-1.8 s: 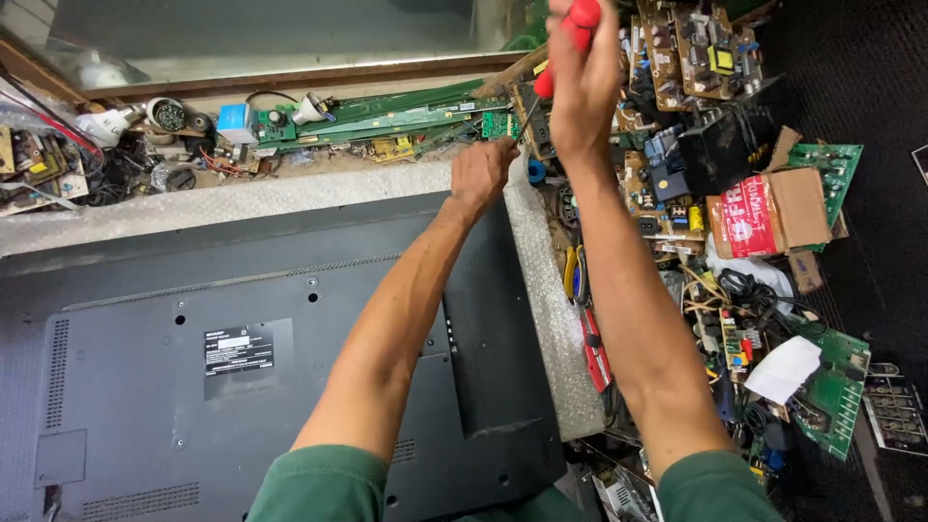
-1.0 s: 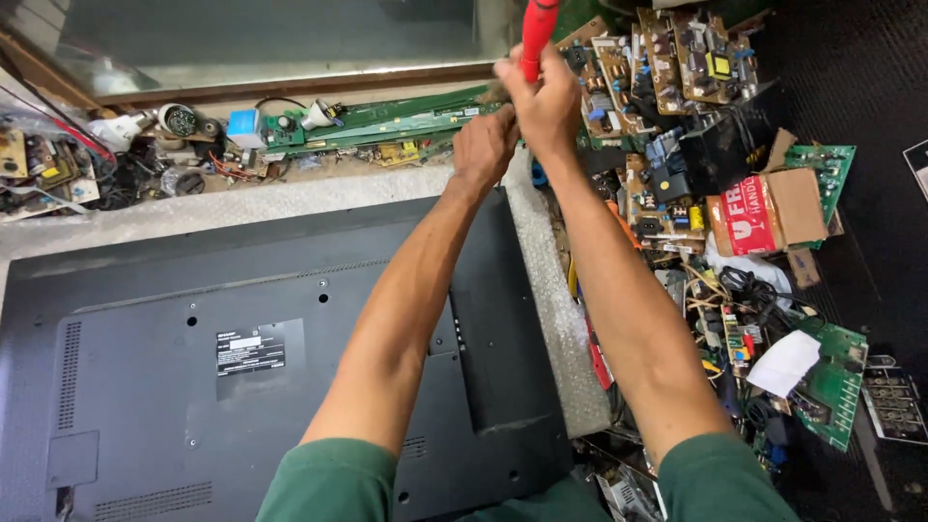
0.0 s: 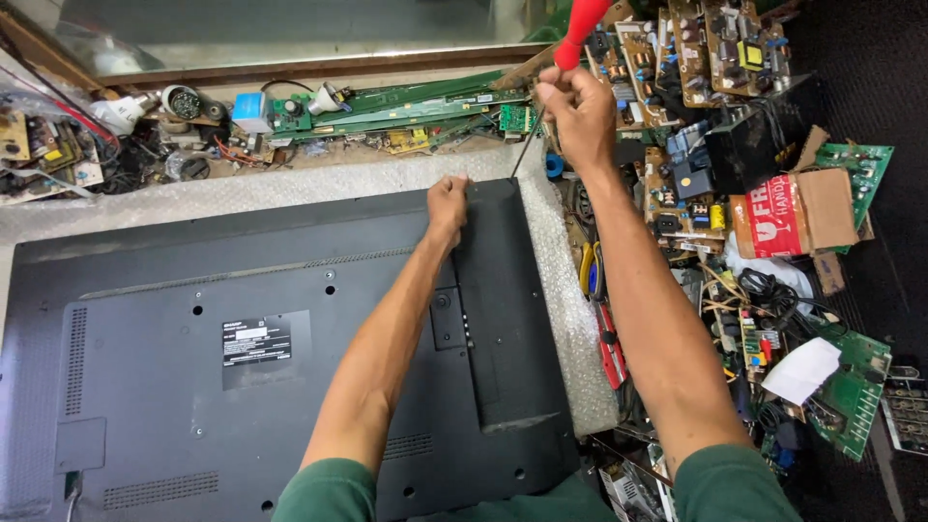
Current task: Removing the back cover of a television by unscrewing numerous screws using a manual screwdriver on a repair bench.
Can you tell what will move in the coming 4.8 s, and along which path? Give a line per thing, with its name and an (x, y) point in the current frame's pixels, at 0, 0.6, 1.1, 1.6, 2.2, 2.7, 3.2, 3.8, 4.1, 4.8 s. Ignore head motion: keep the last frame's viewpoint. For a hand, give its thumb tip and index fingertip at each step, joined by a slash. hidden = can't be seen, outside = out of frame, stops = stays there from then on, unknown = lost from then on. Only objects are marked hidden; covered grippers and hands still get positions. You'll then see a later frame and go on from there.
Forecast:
red-handled screwdriver: (566, 59) (595, 59) (497, 65) (360, 91) (337, 94) (318, 94) (309, 81) (315, 98) (329, 101) (343, 88)
left hand: (462, 172)/(469, 187) (433, 178)/(464, 195) (381, 166)/(393, 191) (351, 173)/(341, 188) (340, 171)/(343, 164) (340, 159)/(334, 176) (324, 129)/(327, 149) (315, 195)/(328, 207) (314, 205)/(330, 219) (303, 207)/(322, 223)
right hand: (543, 88)/(543, 80) (547, 95)/(541, 84) (463, 96)/(455, 92) (333, 127)/(331, 127) (307, 128)/(310, 131) (280, 57)/(286, 30) (311, 5)/(279, 25) (292, 123)/(302, 133) (300, 133)/(309, 141) (318, 135)/(316, 122)

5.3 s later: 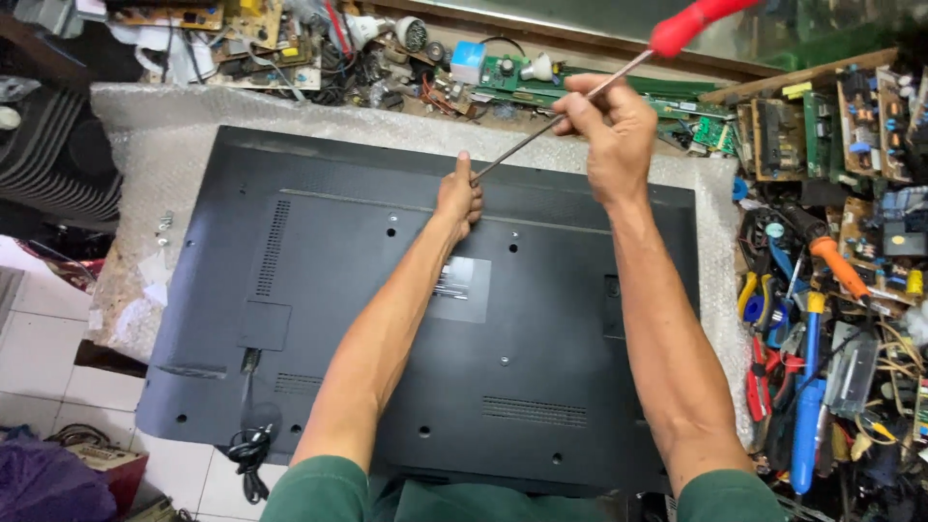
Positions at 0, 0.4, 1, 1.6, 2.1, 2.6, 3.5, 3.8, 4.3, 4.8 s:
red-handled screwdriver: (655, 48) (472, 45) (401, 46) (369, 33) (355, 31) (319, 25) (389, 25) (367, 18) (361, 24) (377, 31)
left hand: (462, 149)/(468, 179) (241, 194)/(251, 193) (167, 222)/(160, 229) (169, 224)/(167, 230) unknown
right hand: (575, 96)/(569, 83) (424, 75)/(417, 74) (368, 72)/(366, 74) (345, 67)/(347, 72) (338, 68)/(341, 75) (333, 67)/(334, 73) (365, 61)/(362, 50) (353, 61)/(352, 59) stops

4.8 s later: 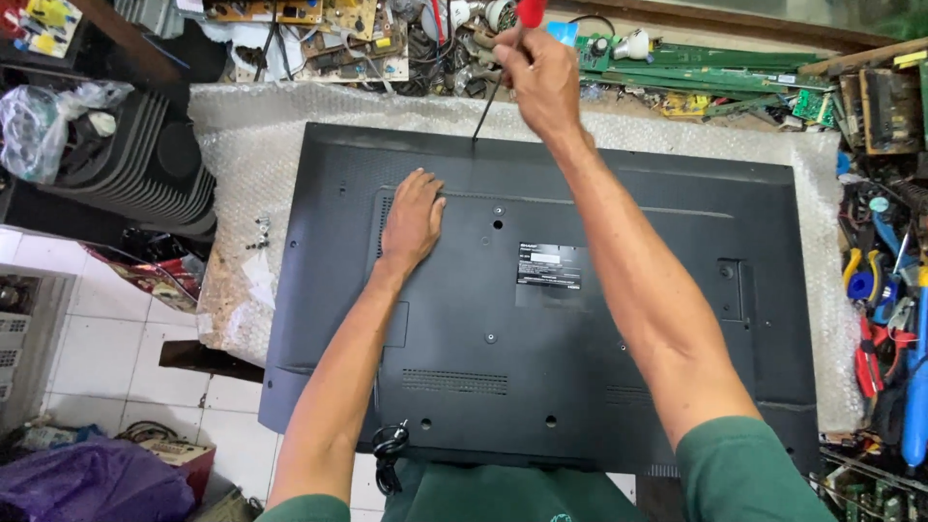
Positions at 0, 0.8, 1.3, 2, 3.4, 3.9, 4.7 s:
red-handled screwdriver: (528, 19) outside (437, 4) outside (238, 24) (248, 36) (223, 17)
left hand: (441, 199)/(441, 183) (325, 180)/(331, 172) (414, 176)/(416, 170) (267, 232)/(268, 239) outside (94, 176)/(104, 169) outside
right hand: (502, 47)/(499, 46) (373, 34)/(370, 40) (406, 28)/(405, 42) (266, 23)/(273, 31) (250, 43)/(266, 52) (266, 39)/(276, 49) (238, 34)/(244, 40)

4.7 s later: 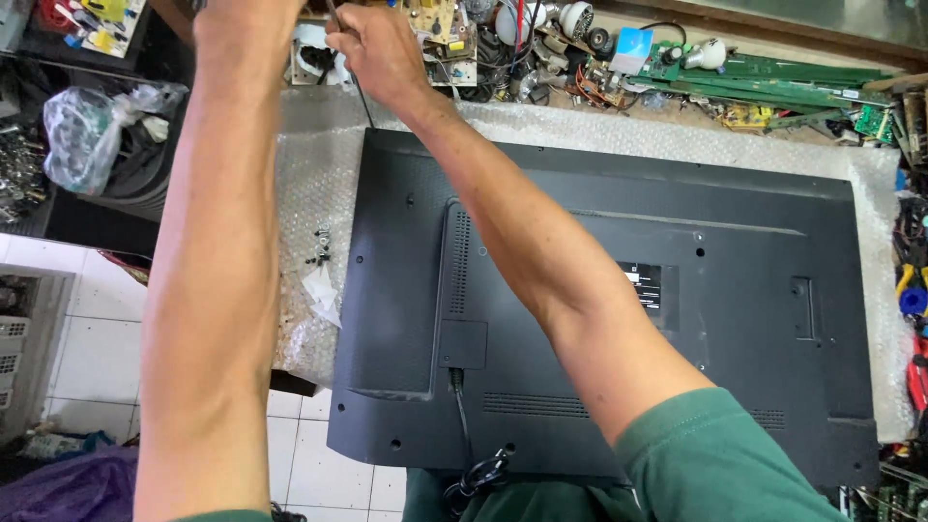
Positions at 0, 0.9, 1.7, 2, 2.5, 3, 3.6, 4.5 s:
red-handled screwdriver: (334, 17) (355, 29) (368, 42) (365, 47) (371, 146) (358, 188) (353, 226) (334, 247)
left hand: outside (333, 126)/(333, 122) (325, 166)/(328, 140) (355, 184)/(350, 171) (328, 258)/(335, 246) (285, 226)/(305, 154) (310, 204)/(373, 215) (310, 219)/(376, 247)
right hand: (330, 33)/(336, 40) (332, 37)/(353, 52) (358, 36)/(353, 32) (341, 92)/(330, 74) (347, 187)/(335, 190) (342, 231)/(334, 219) (360, 246)/(377, 260) (327, 252)/(327, 240)

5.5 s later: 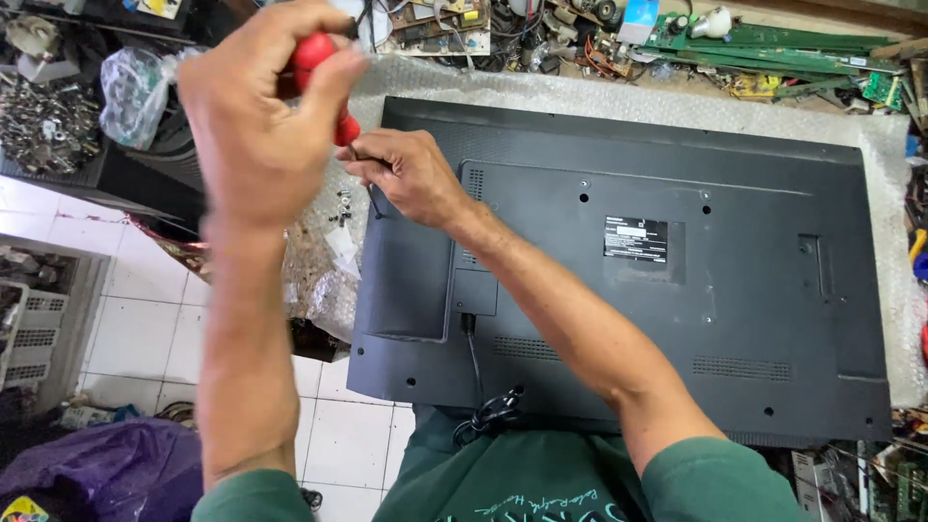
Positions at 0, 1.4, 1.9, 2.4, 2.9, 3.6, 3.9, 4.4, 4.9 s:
red-handled screwdriver: (345, 130) (340, 118) (315, 122) (329, 119) (342, 117) (366, 125) (344, 134) (336, 114) (333, 133)
left hand: (357, 44)/(350, 27) outside/(342, 24) (282, 9)/(321, 42) (360, 126)/(352, 83) (379, 170)/(381, 181) (390, 179)/(381, 189) (382, 182)/(372, 194) (375, 174)/(381, 181) (379, 181)/(369, 196)
right hand: (344, 164)/(360, 172) (340, 158)/(340, 155) (330, 168)/(322, 161) outside/(269, 46) outside/(245, 35) outside/(301, 27) (289, 21)/(282, 90) outside/(291, 22) (272, 3)/(265, 97)

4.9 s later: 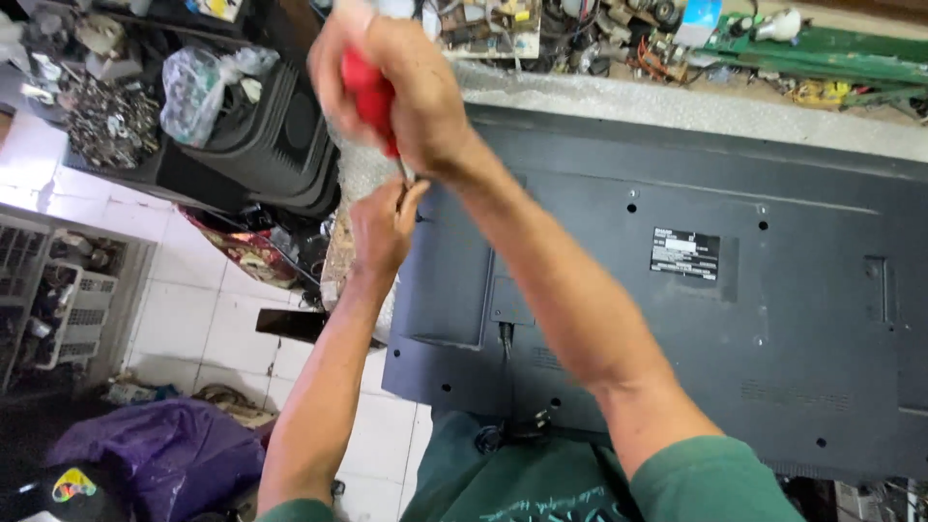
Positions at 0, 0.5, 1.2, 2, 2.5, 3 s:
red-handled screwdriver: (389, 142) (379, 142) (393, 130) (360, 134) (350, 109) (372, 121)
left hand: (425, 186)/(414, 200) (413, 187)/(412, 192) (424, 184)/(426, 187) (409, 175)/(402, 191) stops
right hand: (360, 25)/(337, 113) (349, 32)/(343, 71) (368, 30)/(372, 55) (341, 34)/(299, 81) (321, 44)/(335, 97) unknown

